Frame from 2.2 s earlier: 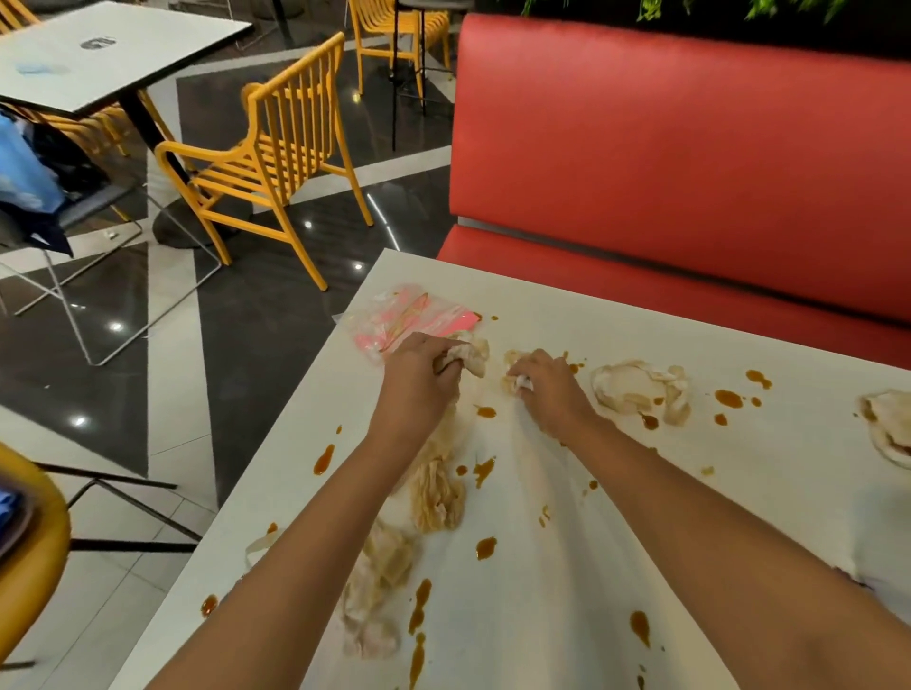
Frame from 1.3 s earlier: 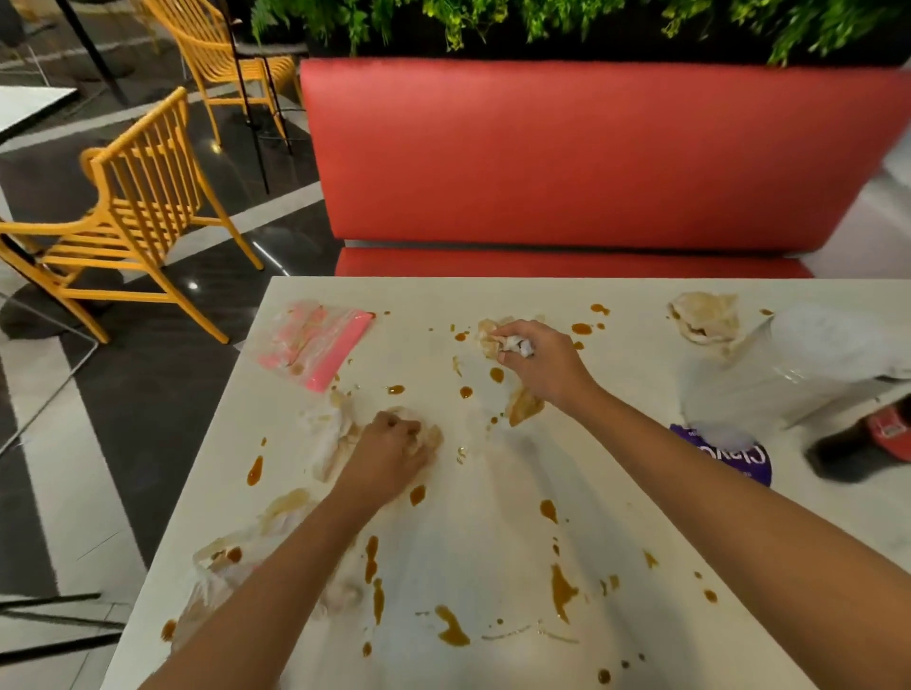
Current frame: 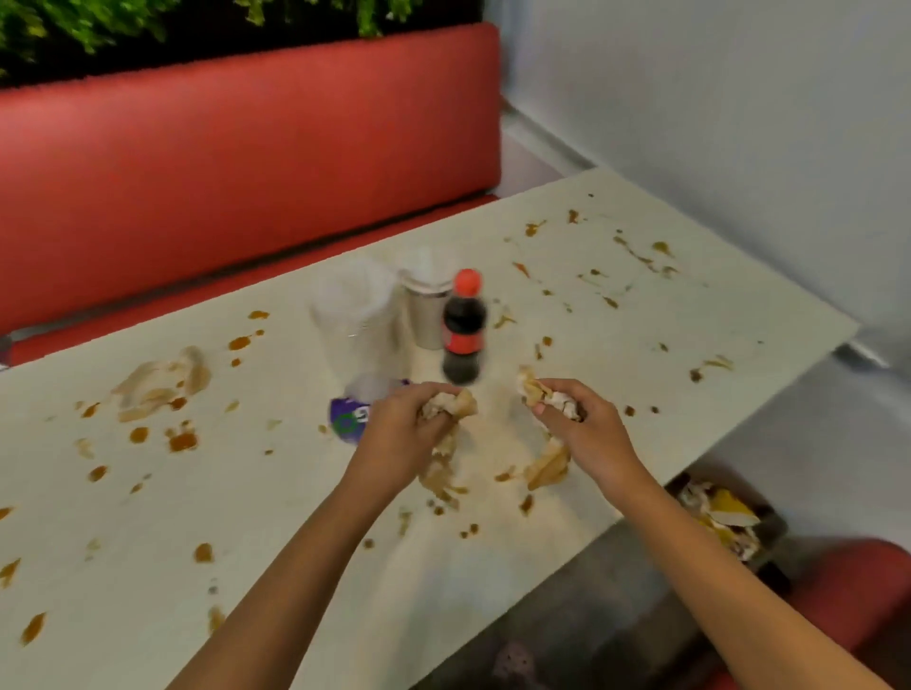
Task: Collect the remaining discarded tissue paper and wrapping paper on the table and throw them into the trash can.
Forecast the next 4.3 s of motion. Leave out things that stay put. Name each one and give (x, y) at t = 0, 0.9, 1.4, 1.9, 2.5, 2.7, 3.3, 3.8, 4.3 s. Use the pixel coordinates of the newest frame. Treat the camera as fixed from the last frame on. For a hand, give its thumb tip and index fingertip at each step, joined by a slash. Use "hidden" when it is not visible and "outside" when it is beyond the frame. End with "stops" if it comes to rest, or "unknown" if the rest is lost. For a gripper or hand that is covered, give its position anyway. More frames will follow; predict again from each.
crumpled stained tissue: (446, 434) (906, 449) (808, 467) (726, 503) (750, 502) hidden hidden hidden hidden
twisted stained tissue: (548, 424) outside (862, 512) (760, 527) (774, 526) (774, 526) hidden hidden hidden
left hand: (454, 408)/(470, 393) outside (818, 457)/(817, 450) (740, 495)/(729, 480) (763, 491)/(758, 480) (806, 479)/(803, 473) outside (713, 328)/(720, 316) (519, 413)/(531, 396)
right hand: (532, 399)/(531, 381) outside (869, 499)/(873, 499) (767, 523)/(773, 528) (790, 512)/(790, 515) (835, 496)/(832, 498) outside (767, 325)/(761, 319) (577, 393)/(572, 384)

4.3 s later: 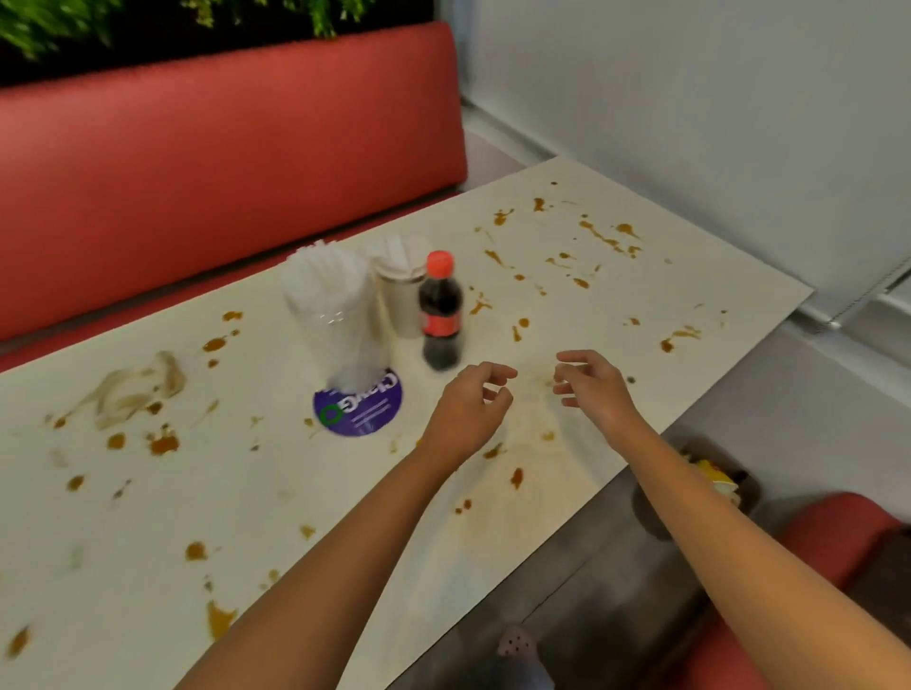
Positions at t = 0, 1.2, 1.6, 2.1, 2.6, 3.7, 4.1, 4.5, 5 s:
left hand: (506, 385)/(516, 369) outside outside outside outside outside outside outside outside
right hand: (560, 364)/(554, 357) outside outside outside outside outside outside outside outside

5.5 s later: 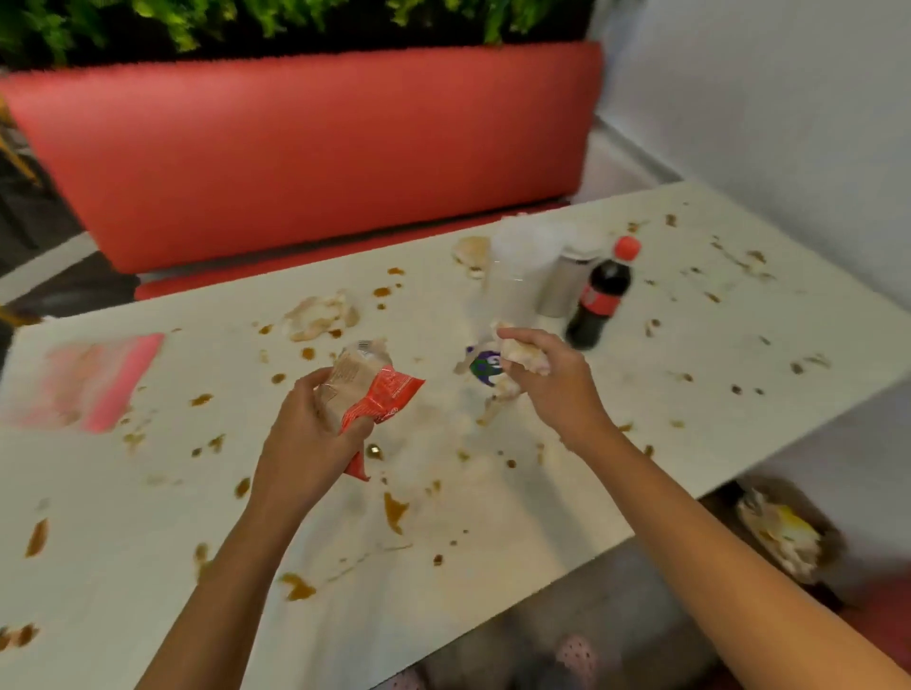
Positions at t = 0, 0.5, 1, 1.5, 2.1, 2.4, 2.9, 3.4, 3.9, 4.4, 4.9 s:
red and clear plastic wrapper: (367, 391) (675, 402) outside (861, 478) (782, 500) (783, 509) (768, 514) (796, 515) (796, 515) (796, 515) hidden
crumpled white tissue: (518, 360) (848, 402) outside outside (803, 551) (796, 547) (792, 546) (812, 540) (808, 547) (808, 547) hidden
left hand: (371, 410)/(330, 365) (711, 411)/(680, 366) outside (895, 485)/(873, 449) (803, 509)/(791, 473) (801, 516)/(788, 479) (787, 517)/(774, 497) (814, 500)/(804, 487) (900, 493)/(893, 490) outside (798, 373)/(801, 360)
right hand: (503, 362)/(494, 333) (844, 390)/(843, 364) outside outside (812, 539)/(820, 546) (804, 532)/(817, 546) (810, 539)/(807, 543) (833, 531)/(831, 533) outside outside (883, 392)/(875, 378)

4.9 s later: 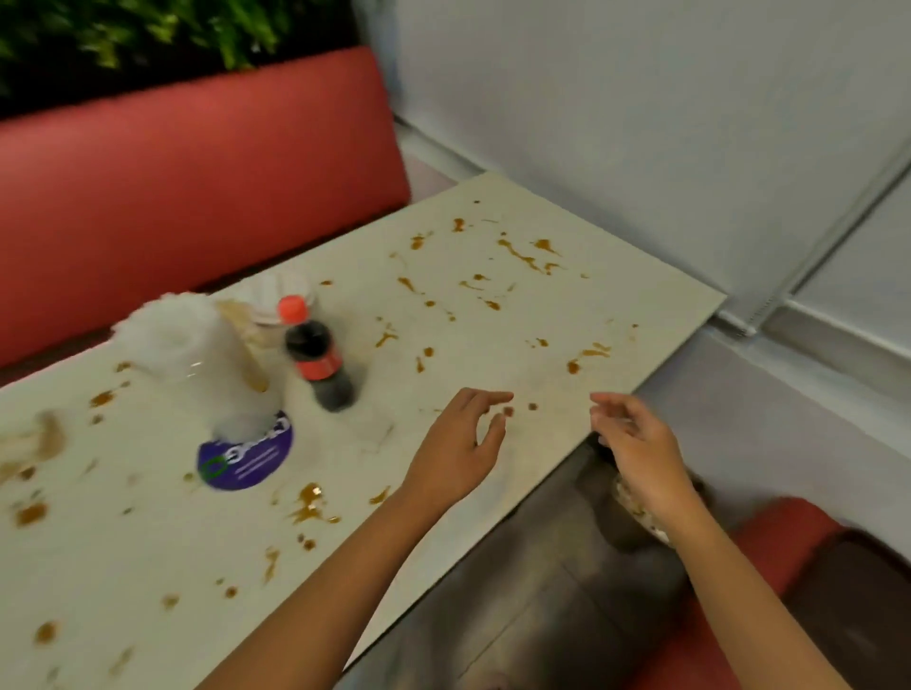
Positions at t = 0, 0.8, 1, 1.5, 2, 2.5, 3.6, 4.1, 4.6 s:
pink and clear plastic bag: hidden outside outside outside outside outside outside outside (127, 322)
ring-shaped stained tissue: (28, 444) (28, 444) (28, 444) (28, 444) (19, 458) (31, 462) (2, 404) (86, 222) (235, 264)
left hand: (503, 412)/(513, 391) outside outside outside outside outside outside outside (117, 332)/(119, 346)
right hand: (593, 409)/(585, 395) (3, 607)/outside outside outside outside outside outside (17, 208)/(20, 204) (209, 252)/(205, 247)

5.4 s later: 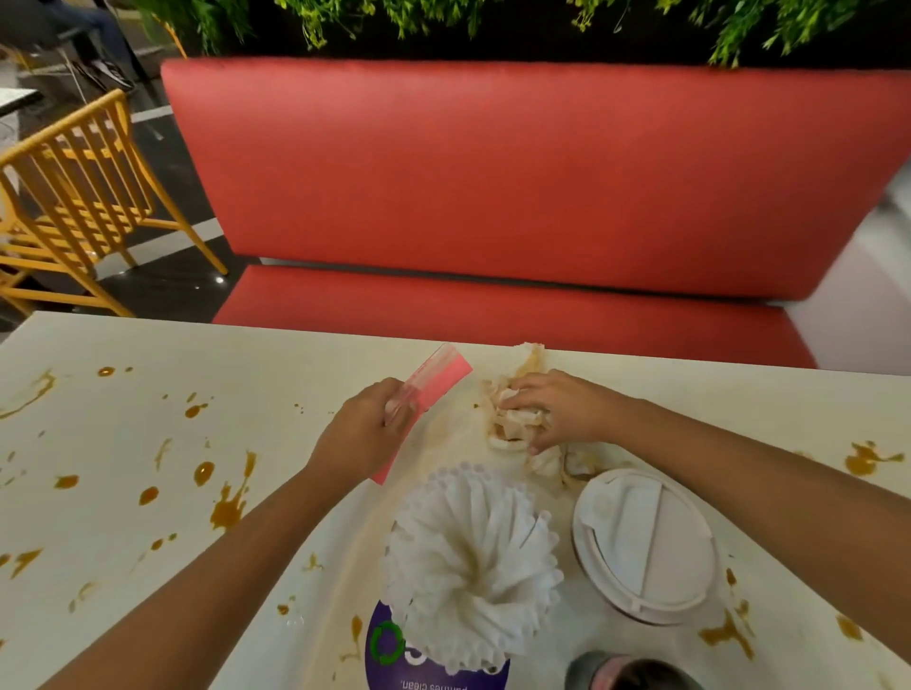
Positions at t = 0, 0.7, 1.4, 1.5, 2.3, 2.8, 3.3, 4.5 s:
pink and clear plastic bag: (430, 384) (405, 343) (436, 222) (443, 211) (405, 306) (402, 346) (367, 330) hidden
ring-shaped stained tissue: (518, 417) (598, 384) (819, 291) (842, 281) (585, 410) (563, 431) (603, 376) hidden
crumpled brownish tissue: (512, 405) (598, 383) (829, 278) (853, 266) (585, 410) (563, 431) (603, 376) hidden
left hand: (413, 388)/(409, 385) (390, 349)/(388, 358) (405, 237)/(410, 229) (410, 228)/(411, 223) (392, 314)/(386, 308) (385, 352)/(382, 352) (351, 331)/(354, 332) unknown
right hand: (523, 448)/(496, 400) (602, 381)/(592, 354) (837, 287)/(857, 237) (856, 287)/(877, 234) (592, 403)/(575, 380) (576, 438)/(567, 413) (615, 377)/(641, 384) unknown

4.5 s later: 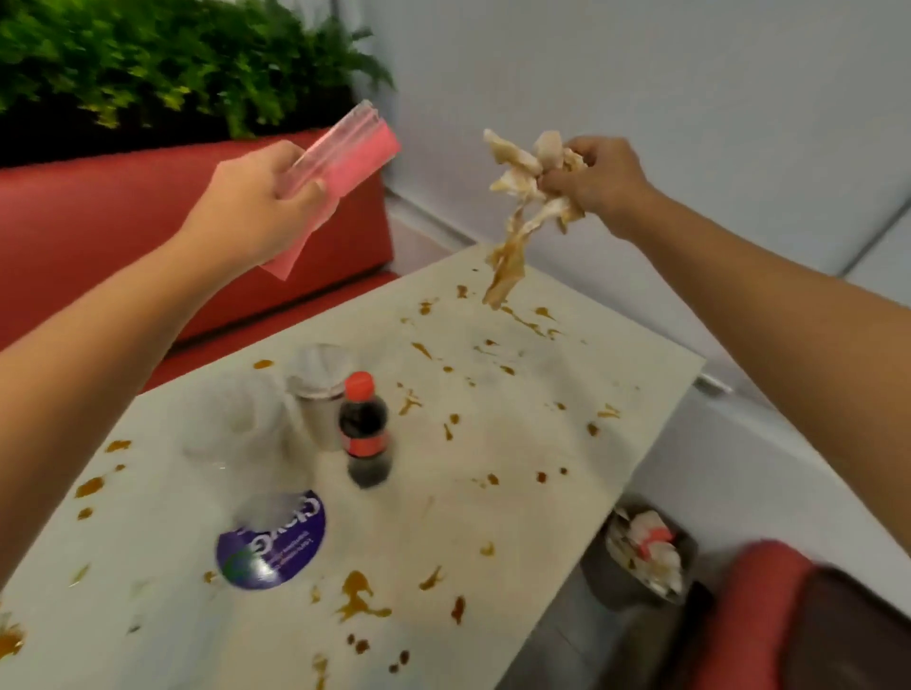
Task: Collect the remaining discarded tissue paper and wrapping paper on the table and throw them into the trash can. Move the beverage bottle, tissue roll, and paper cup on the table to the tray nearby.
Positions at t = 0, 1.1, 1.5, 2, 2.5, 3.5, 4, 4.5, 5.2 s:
pink and clear plastic bag: (335, 166) (795, 393) (690, 486) (642, 512) (632, 526) (641, 524) stops
ring-shaped stained tissue: (530, 192) (798, 451) (734, 524) (677, 537) (671, 542) (677, 549) stops
crumpled brownish tissue: (538, 178) (800, 449) (738, 522) (678, 537) (673, 541) hidden hidden hidden hidden
left hand: (321, 169)/(317, 159) (788, 396)/(778, 404) (692, 484)/(685, 485) (641, 514)/(636, 509) (631, 524)/(626, 524) (712, 492)/(706, 486) (756, 421)/(752, 407) (620, 371)/(623, 361) (361, 524)/(374, 498)
right hand: (536, 184)/(538, 166) (801, 446)/(802, 440) (741, 524)/(741, 519) (691, 542)/(687, 539) (665, 539)/(668, 539) (752, 502)/(744, 506) (794, 416)/(783, 420) (677, 369)/(669, 369) (456, 475)/(448, 474)

